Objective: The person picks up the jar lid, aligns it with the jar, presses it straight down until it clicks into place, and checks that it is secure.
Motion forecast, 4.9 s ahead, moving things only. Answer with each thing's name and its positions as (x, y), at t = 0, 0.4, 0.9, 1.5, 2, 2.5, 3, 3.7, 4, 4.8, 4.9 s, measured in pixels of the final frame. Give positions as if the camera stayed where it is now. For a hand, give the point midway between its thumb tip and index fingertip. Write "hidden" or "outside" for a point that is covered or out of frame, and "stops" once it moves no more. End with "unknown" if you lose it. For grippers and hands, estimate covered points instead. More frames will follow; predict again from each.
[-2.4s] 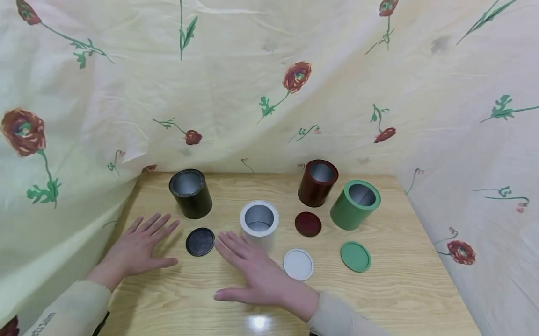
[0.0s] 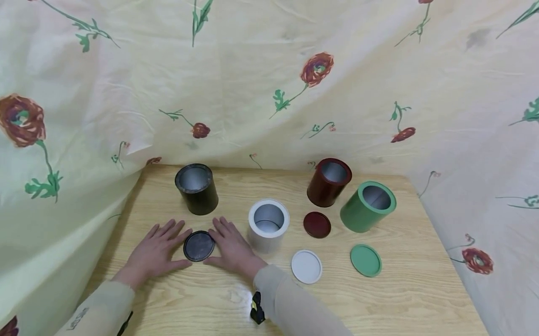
black round lid: (199, 246) (197, 248) (196, 249) (194, 246) (187, 234) (185, 223) (188, 208) (197, 191) (194, 184) (193, 179) (193, 179)
left hand: (201, 246) (199, 248) (198, 252) (195, 248) (188, 237) (184, 224) (187, 210) (198, 193) (194, 186) (193, 181) (194, 182)
right hand: (216, 246) (213, 248) (212, 248) (210, 246) (205, 233) (202, 221) (207, 206) (216, 188) (213, 182) (209, 176) (209, 176)

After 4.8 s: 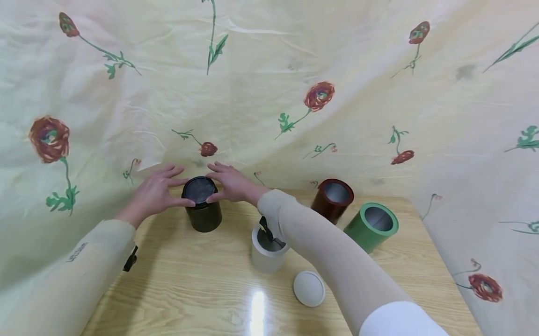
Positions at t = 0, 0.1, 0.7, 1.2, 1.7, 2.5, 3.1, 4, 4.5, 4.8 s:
left hand: (200, 193) (200, 193) (201, 195) (202, 195) (203, 195) (203, 194) (209, 188) (248, 196) (259, 223) (258, 245)
right hand: (215, 188) (215, 189) (215, 192) (215, 191) (214, 193) (214, 191) (231, 181) (290, 203) (317, 225) (321, 241)

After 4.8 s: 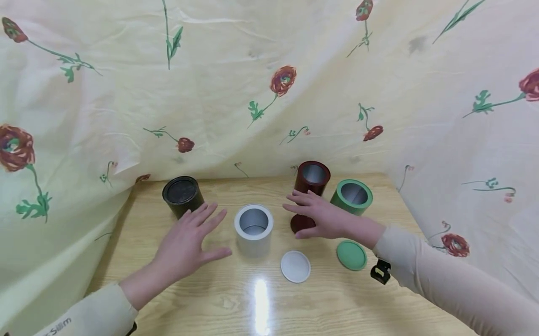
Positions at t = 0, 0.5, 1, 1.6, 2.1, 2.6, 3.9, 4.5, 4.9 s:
white round lid: (296, 267) (296, 267) (296, 267) (296, 267) (296, 267) (293, 273) (296, 278) stops
left hand: (237, 232) (247, 266) (272, 284) (290, 284) (293, 283) (292, 282) (297, 279) stops
right hand: (299, 222) (308, 238) (315, 251) (314, 259) (313, 262) (311, 269) (307, 274) (312, 273) (312, 272)

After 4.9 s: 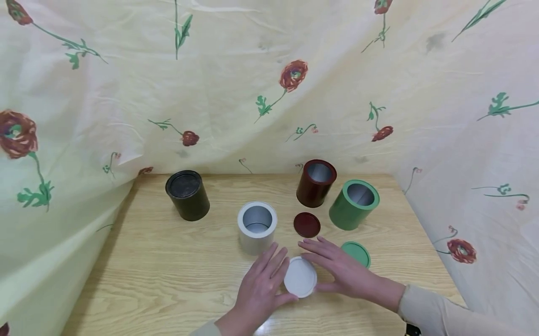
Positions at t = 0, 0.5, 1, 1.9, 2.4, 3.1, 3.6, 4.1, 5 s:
white round lid: (300, 277) (291, 263) (273, 240) (257, 219) (257, 217) stops
left hand: (302, 281) (292, 266) (273, 243) (259, 220) stops
right hand: (316, 273) (307, 260) (290, 238) (276, 219) (274, 219) stops

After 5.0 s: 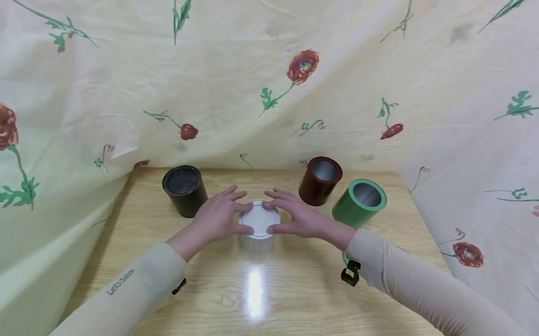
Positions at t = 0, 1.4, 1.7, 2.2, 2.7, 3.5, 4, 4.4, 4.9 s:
dark red round lid: (325, 235) (325, 235) (325, 235) (325, 235) (325, 235) (325, 235) (326, 224) (326, 222) (329, 231)
left hand: (262, 219) (256, 217) (270, 219) (309, 236) (326, 243) (319, 230) (317, 225) (318, 226) (321, 235)
right hand: (274, 219) (277, 215) (297, 217) (321, 230) (334, 239) (337, 241) stops

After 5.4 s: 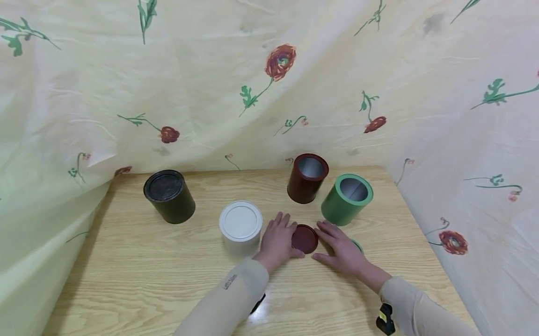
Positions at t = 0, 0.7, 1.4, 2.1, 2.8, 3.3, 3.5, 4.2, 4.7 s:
dark red round lid: (305, 239) (303, 243) (311, 244) (319, 236) (311, 194) (312, 173) (313, 171) stops
left hand: (309, 239) (310, 244) (317, 237) (325, 216) (320, 184) (318, 171) stops
right hand: (323, 243) (321, 244) (329, 238) (341, 219) (335, 188) (333, 173) (333, 171) (332, 170) (329, 169)

